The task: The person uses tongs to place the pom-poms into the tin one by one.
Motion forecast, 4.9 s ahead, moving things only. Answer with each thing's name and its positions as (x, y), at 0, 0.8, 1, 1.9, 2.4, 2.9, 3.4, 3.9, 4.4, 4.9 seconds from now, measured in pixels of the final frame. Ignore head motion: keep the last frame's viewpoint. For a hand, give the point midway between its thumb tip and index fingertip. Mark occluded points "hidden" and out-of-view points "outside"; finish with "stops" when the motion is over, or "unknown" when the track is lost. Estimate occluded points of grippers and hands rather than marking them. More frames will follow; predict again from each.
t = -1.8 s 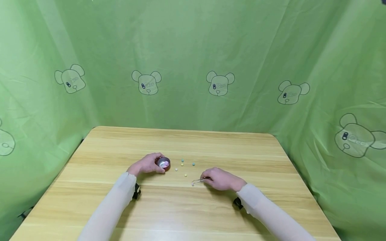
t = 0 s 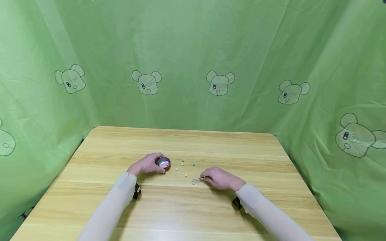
metal tongs: (200, 179) (200, 180) (200, 180) (201, 175) (201, 171) (198, 166) (194, 162) (189, 160) (185, 159) (180, 159)
lilac pom-pom: (194, 183) (194, 183) (194, 183) (194, 178) (193, 174) (191, 167) (187, 163) (182, 161) (177, 161) (172, 161)
right hand: (211, 178) (212, 180) (211, 180) (212, 175) (212, 171) (209, 165) (206, 161) (200, 160) (196, 159) (192, 158)

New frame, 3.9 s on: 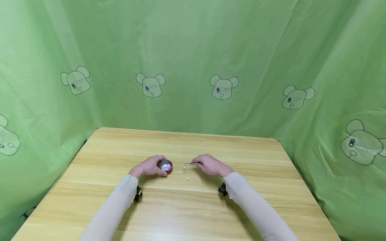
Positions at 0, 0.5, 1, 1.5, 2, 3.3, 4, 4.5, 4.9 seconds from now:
metal tongs: (192, 163) (187, 162) (183, 162) (178, 164) (174, 162) (191, 159) (205, 163) (204, 165) (203, 167)
lilac pom-pom: (184, 164) (179, 164) (175, 163) (170, 166) (167, 165) hidden hidden hidden hidden
right hand: (203, 163) (198, 162) (194, 161) (189, 163) (187, 161) (202, 160) (215, 164) (215, 166) (214, 167)

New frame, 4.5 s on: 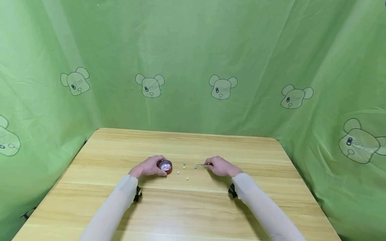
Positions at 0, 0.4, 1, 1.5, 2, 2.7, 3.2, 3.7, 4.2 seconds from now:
metal tongs: (204, 165) (203, 166) (202, 166) (201, 164) (196, 163) (186, 162) (180, 162) (175, 162) (173, 163)
blue pom-pom: (195, 167) (195, 167) (195, 167) (194, 165) (188, 164) (179, 164) (172, 163) (168, 163) (166, 165)
right hand: (214, 166) (213, 166) (213, 166) (211, 164) (207, 163) (198, 162) (192, 161) (187, 161) (185, 162)

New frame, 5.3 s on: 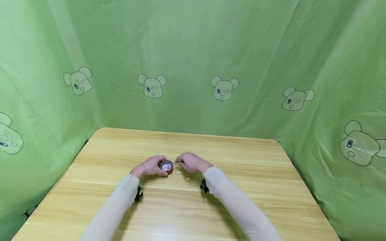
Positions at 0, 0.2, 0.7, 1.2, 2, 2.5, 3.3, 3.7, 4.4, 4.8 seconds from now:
metal tongs: (174, 163) (174, 163) (175, 162) (174, 161) (176, 163) (178, 162) (192, 167) (196, 173) stops
right hand: (186, 163) (187, 162) (187, 161) (186, 161) (188, 162) (190, 162) (202, 167) (207, 173) stops

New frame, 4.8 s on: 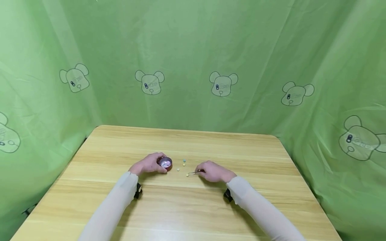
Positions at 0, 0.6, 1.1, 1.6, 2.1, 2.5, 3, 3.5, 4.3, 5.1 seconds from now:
metal tongs: (195, 173) (195, 173) (194, 172) (196, 171) (195, 164) (191, 159) (185, 157) (180, 157) (174, 161) (175, 162)
pale yellow pom-pom: (187, 175) (187, 175) (187, 174) (189, 173) (188, 165) (183, 161) (177, 159) (173, 158) (167, 162) hidden
right hand: (206, 172) (205, 172) (205, 172) (207, 171) (207, 163) (202, 159) (195, 156) (191, 156) (186, 160) (187, 161)

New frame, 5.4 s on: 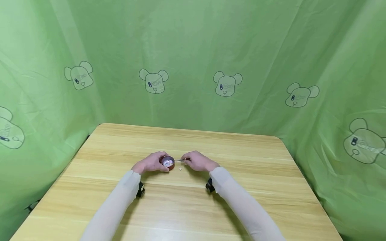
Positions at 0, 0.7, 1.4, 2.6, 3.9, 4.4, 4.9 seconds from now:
metal tongs: (180, 161) (189, 163) stops
right hand: (192, 160) (200, 163) stops

